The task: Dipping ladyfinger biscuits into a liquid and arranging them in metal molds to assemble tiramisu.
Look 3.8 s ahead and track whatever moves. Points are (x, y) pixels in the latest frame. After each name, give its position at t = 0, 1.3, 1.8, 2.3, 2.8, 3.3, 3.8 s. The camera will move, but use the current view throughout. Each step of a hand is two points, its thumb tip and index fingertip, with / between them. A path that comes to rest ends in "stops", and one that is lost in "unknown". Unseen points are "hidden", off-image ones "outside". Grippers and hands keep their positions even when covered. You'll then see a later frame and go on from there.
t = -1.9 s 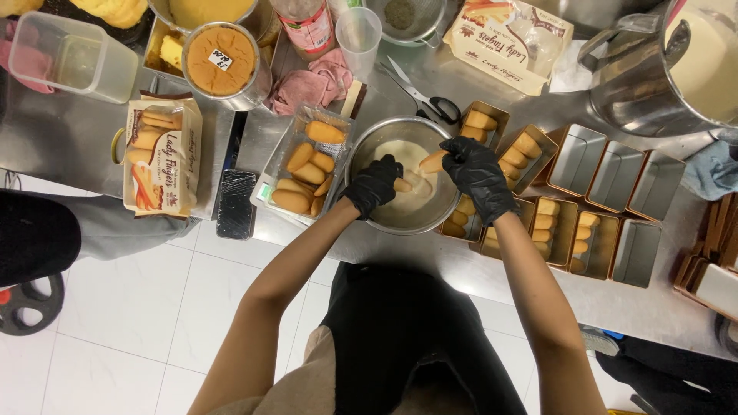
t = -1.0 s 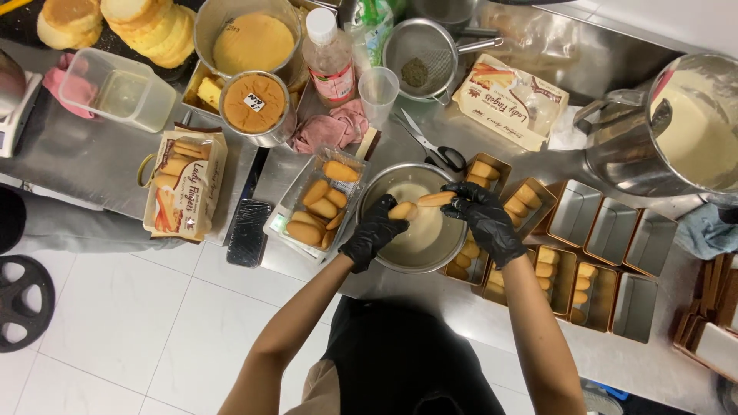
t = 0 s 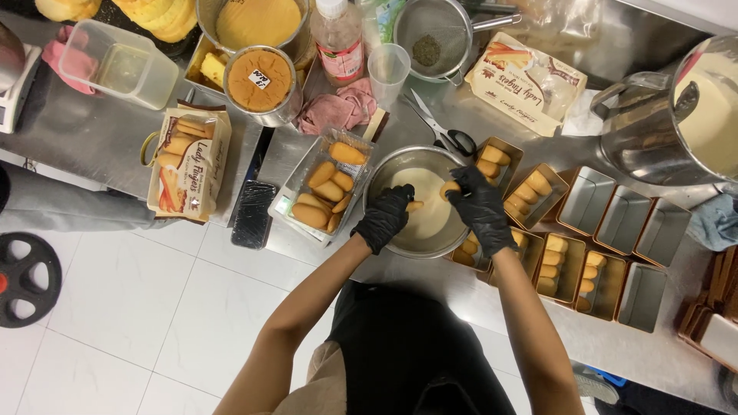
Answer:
ladyfinger biscuit: (450, 188) (424, 183) (435, 181) (448, 178) (451, 174) (444, 179) (449, 179)
ladyfinger biscuit: (413, 205) hidden (409, 210) (403, 209) stops
left hand: (410, 210)/(413, 201) (408, 219)/(410, 210) (409, 201)/(417, 201) (395, 202)/(411, 199) (396, 202)/(410, 189) (394, 200)/(409, 188) (392, 191)/(408, 179)
right hand: (451, 192)/(457, 172) (432, 193)/(426, 176) (447, 174)/(448, 150) (447, 177)/(448, 156) (451, 174)/(450, 152) (444, 179)/(442, 157) (447, 178)/(445, 159)

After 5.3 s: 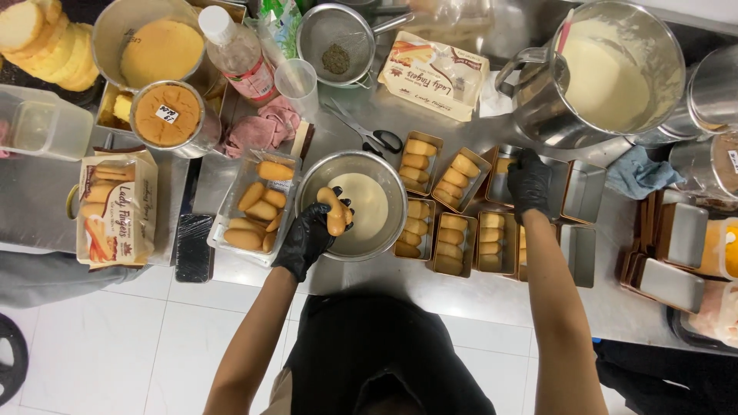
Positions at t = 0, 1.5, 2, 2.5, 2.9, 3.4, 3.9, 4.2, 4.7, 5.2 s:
ladyfinger biscuit: hidden (356, 184) (361, 191) (394, 196) (491, 154) (506, 167) (503, 168) (500, 168) stops
left hand: (323, 207)/(338, 194) (344, 210)/(346, 188) (344, 210)/(346, 187) (335, 208)/(341, 187) (333, 209)/(341, 189) (336, 210)/(342, 192) (333, 214)/(339, 193) (335, 212)/(342, 192) (329, 198)/(342, 186) (343, 210)/(345, 197)
right hand: (509, 164)/(516, 157) (378, 184)/(369, 185) (386, 194)/(377, 182) (402, 206)/(396, 194) (510, 164)/(517, 151) (514, 169)/(512, 155) (489, 180)/(493, 174) (489, 185)/(491, 178) (449, 166)/(450, 144) (366, 201)/(365, 179)

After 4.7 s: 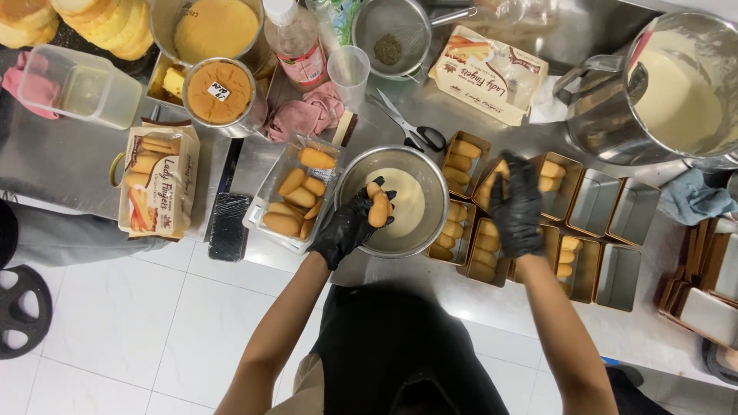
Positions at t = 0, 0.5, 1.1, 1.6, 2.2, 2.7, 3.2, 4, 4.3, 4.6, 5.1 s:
ladyfinger biscuit: hidden (405, 195) (560, 188) (539, 197) hidden hidden hidden hidden (536, 199) stops
ladyfinger biscuit: (378, 203) (375, 197) (372, 197) (373, 198) (374, 197) (375, 199) (375, 199) (377, 197) (381, 197) (401, 203) (574, 166)
left hand: (367, 193)/(380, 182) (377, 207)/(380, 194) (374, 208)/(379, 183) (374, 208)/(382, 184) (373, 209)/(381, 185) (376, 209)/(384, 185) (377, 210)/(383, 186) (376, 208)/(384, 185) (383, 210)/(387, 189) (395, 214)/(398, 196) (386, 215)/(384, 187)
right hand: (497, 175)/(502, 152) (404, 201)/(404, 179) (566, 188)/(576, 174) (541, 196)/(544, 186) (533, 197)/(530, 192) (532, 207)/(533, 198) (529, 208)/(533, 195) (534, 207)/(540, 183) (551, 190)/(551, 174) (428, 202)/(421, 178) (590, 171)/(594, 156)

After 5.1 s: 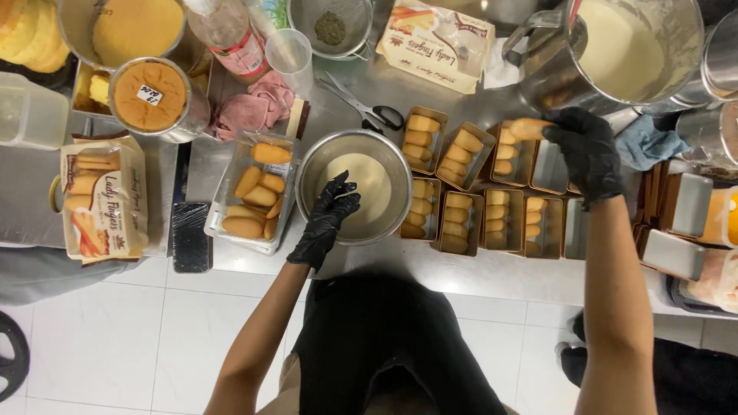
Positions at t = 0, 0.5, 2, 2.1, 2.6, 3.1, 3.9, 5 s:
handful of ladyfinger biscuits: hidden hidden hidden hidden (274, 177) (336, 174) (332, 171) (361, 185)
ladyfinger biscuit: hidden hidden hidden hidden hidden hidden (362, 205) (373, 164)
left hand: (354, 205)/(348, 176) (354, 203)/(349, 177) (294, 179)/(296, 158) (273, 174)/(272, 156) (286, 181)/(292, 160) (338, 167)/(347, 154) (336, 181)/(321, 154) (344, 175)/(347, 157)
right hand: (546, 132)/(548, 116) (506, 170)/(511, 170) (502, 166)/(507, 164) (506, 167)/(508, 163) (515, 166)/(520, 155) (377, 194)/(372, 156) (354, 182)/(346, 155) (370, 207)/(362, 188)

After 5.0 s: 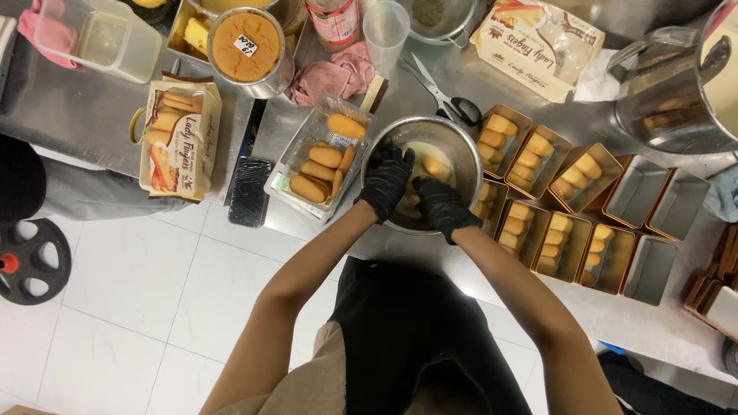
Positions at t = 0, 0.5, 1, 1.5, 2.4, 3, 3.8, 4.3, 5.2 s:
handful of ladyfinger biscuits: (415, 182) (414, 182) (411, 186) (405, 180) (395, 168) (384, 164) (386, 164) (390, 162) (415, 172)
ladyfinger biscuit: (436, 167) (436, 167) (424, 159) (425, 173) (419, 172) (416, 170) (424, 182) (427, 173) (438, 181)
left hand: (400, 169)/(407, 152) (404, 174)/(406, 163) (410, 189)/(410, 181) (404, 193)/(410, 184) (399, 175)/(391, 154) (391, 170)/(386, 154) (393, 168)/(388, 150) (402, 165)/(398, 154) (413, 184)/(418, 147)
right hand: (420, 206)/(416, 185) (418, 187)/(417, 172) (425, 184)/(420, 154) (433, 175)/(436, 158) (436, 176)/(427, 162) (418, 182)/(415, 159) (424, 176)/(424, 161) (429, 168)/(426, 156) (446, 173)/(443, 159)

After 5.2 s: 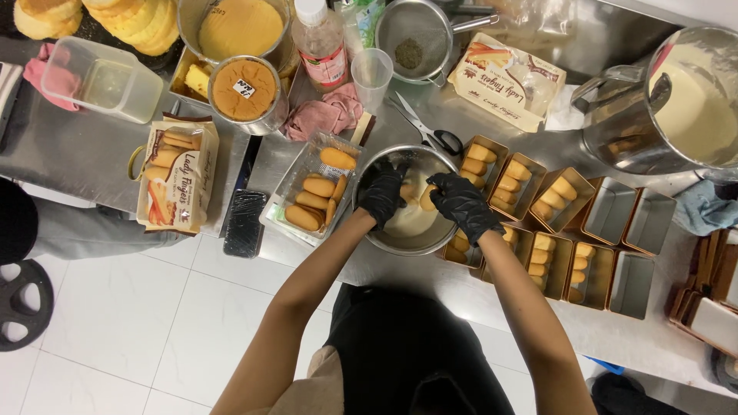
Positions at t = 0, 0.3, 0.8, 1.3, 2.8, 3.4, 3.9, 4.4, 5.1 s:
handful of ladyfinger biscuits: (406, 191) (405, 193) (404, 196) (404, 192) hidden (400, 187) (403, 176) (396, 169) (414, 186)
ladyfinger biscuit: (428, 198) (417, 196) (417, 197) (417, 197) hidden hidden (426, 184) (426, 173) (439, 183)
left hand: (404, 202)/(408, 167) (395, 197)/(399, 190) (392, 190)/(396, 182) (399, 195)/(401, 189) (422, 197)/(419, 186) (407, 187)/(406, 176) (411, 182)/(409, 174) (406, 173)/(405, 158) (420, 191)/(426, 174)
right hand: (435, 191)/(432, 178) (421, 198)/(416, 181) (417, 202)/(412, 189) (420, 206)/(417, 193) (422, 203)/(427, 185) (421, 209)/(426, 200) (422, 196)/(425, 172) (423, 185)/(425, 164) (429, 190)/(437, 173)

